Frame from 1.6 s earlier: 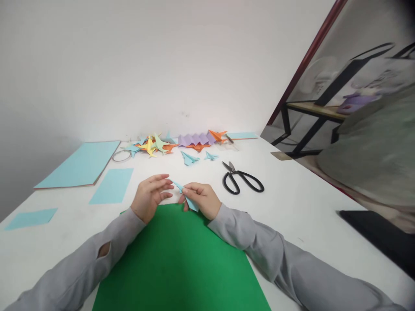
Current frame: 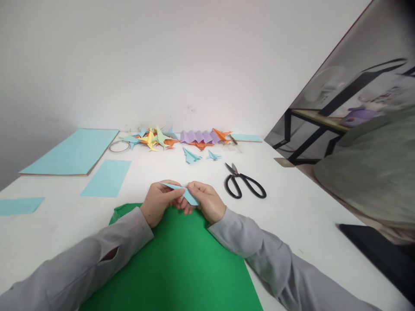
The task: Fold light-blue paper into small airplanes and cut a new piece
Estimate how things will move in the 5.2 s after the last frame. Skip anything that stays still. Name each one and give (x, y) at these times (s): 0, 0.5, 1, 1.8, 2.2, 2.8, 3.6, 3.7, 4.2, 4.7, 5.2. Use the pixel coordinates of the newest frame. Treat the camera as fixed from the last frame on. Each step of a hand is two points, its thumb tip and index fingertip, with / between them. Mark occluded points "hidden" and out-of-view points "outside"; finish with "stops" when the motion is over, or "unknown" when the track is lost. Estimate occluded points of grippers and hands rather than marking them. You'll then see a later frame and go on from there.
light-blue folded paper airplane: (184, 193) (175, 185) (177, 184) stops
left hand: (186, 189)/(183, 189) (177, 180)/(154, 164) (186, 194)/(184, 184) (185, 191)/(181, 189) (186, 193)/(183, 188) (185, 191)/(183, 190) (186, 191)/(184, 187) (186, 191)/(184, 188) (185, 190)/(182, 189) (184, 191)/(182, 190) (184, 190)/(175, 191)
right hand: (187, 183)/(184, 194) (183, 191)/(178, 190) (187, 190)/(182, 187) (186, 192)/(185, 190) (187, 188)/(185, 189) (186, 188)/(186, 191) (186, 187)/(187, 188) (186, 187)/(187, 188) (183, 189)/(186, 189) stops

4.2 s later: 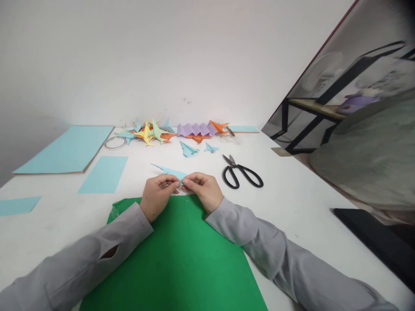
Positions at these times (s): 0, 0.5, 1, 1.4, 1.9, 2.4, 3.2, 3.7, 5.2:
light-blue folded paper airplane: (173, 174) (173, 174) (173, 174) (173, 174) (172, 175) (171, 176) (172, 176) (188, 184) (186, 172)
left hand: (182, 182)/(180, 182) (182, 184)/(179, 183) (181, 183)/(173, 184) (181, 183)/(168, 185) (179, 181)/(167, 187) (180, 183)/(168, 186) (181, 181)/(166, 185) (190, 191)/(179, 191) (180, 182)/(178, 174)
right hand: (181, 181)/(183, 182) (179, 183)/(185, 182) (179, 183)/(187, 181) (179, 183)/(190, 178) (183, 179)/(187, 177) (179, 188)/(188, 178) (182, 184)/(187, 175) (185, 186)/(185, 165) (184, 184)/(178, 177)

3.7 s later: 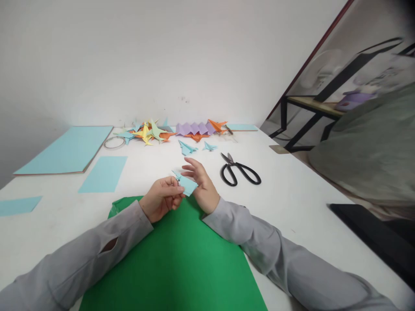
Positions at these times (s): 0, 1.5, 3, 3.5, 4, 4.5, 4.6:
light-blue folded paper airplane: (185, 182) (183, 171) (188, 172) (187, 172) (187, 172) stops
left hand: (187, 189)/(177, 189) (178, 180)/(176, 173) (180, 184)/(178, 181) (181, 184)/(179, 181) (181, 183)/(179, 183) (178, 181)/(175, 180) (179, 181)/(175, 180)
right hand: (182, 184)/(183, 163) (182, 183)/(175, 175) (182, 181)/(180, 177) (181, 181)/(180, 179) (182, 182)/(180, 182) (184, 179)/(182, 182) (183, 178)/(183, 185)

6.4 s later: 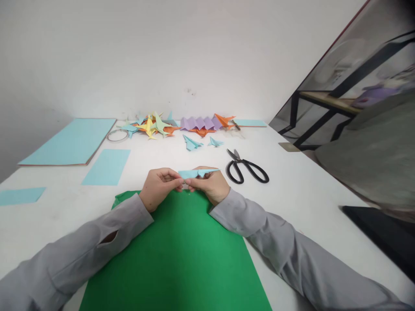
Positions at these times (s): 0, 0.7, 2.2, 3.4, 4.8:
left hand: (187, 181)/(183, 180) (184, 172)/(179, 177) (189, 180)/(180, 182) (188, 181)/(175, 176) (189, 185)/(183, 177)
right hand: (185, 182)/(188, 178) (185, 180)/(190, 181) (185, 180)/(198, 179) (184, 182)/(192, 183) (183, 185)/(187, 181)

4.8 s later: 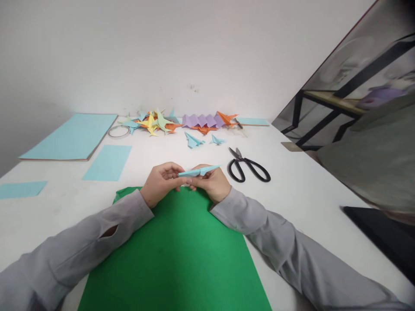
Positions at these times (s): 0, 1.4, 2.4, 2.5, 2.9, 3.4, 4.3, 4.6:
light-blue folded paper airplane: (196, 172) (196, 169) (188, 180) (188, 179) (187, 180) (190, 175) (188, 177) (188, 180)
left hand: (190, 181)/(184, 174) (186, 175)/(185, 173) (188, 179)/(190, 182) (188, 179)/(190, 183) (189, 179)/(187, 184) (188, 175)/(180, 182) (188, 178)/(189, 180) (189, 180)/(188, 185)
right hand: (185, 181)/(189, 177) (187, 178)/(187, 167) (188, 175)/(189, 175) (188, 175)/(188, 176) (184, 179)/(187, 180) (192, 167)/(195, 171) (187, 178)/(187, 176) (185, 179)/(188, 181)

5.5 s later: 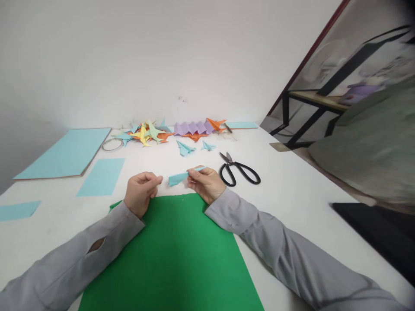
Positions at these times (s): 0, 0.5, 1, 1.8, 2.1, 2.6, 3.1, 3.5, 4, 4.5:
light-blue folded paper airplane: (183, 176) (178, 185) (175, 191) (172, 199) (172, 200) (174, 197) (175, 194) (177, 196) (176, 191) (176, 190)
left hand: (162, 176)/(158, 185) (182, 190)/(181, 194) (180, 187)/(178, 192) (181, 191)/(180, 200) (182, 190)/(180, 201) (182, 190)/(180, 199) (174, 182)/(183, 192) (183, 191)/(184, 184) (176, 186)/(178, 177) (175, 185)/(178, 178)
right hand: (188, 172)/(188, 173) (177, 186)/(179, 187) (176, 177)/(181, 184) (180, 169)/(180, 185) (180, 171)/(183, 187) (188, 165)/(184, 182) (188, 165)/(186, 177) (184, 170)/(182, 178) (178, 180)/(180, 181) (178, 183)/(180, 181)

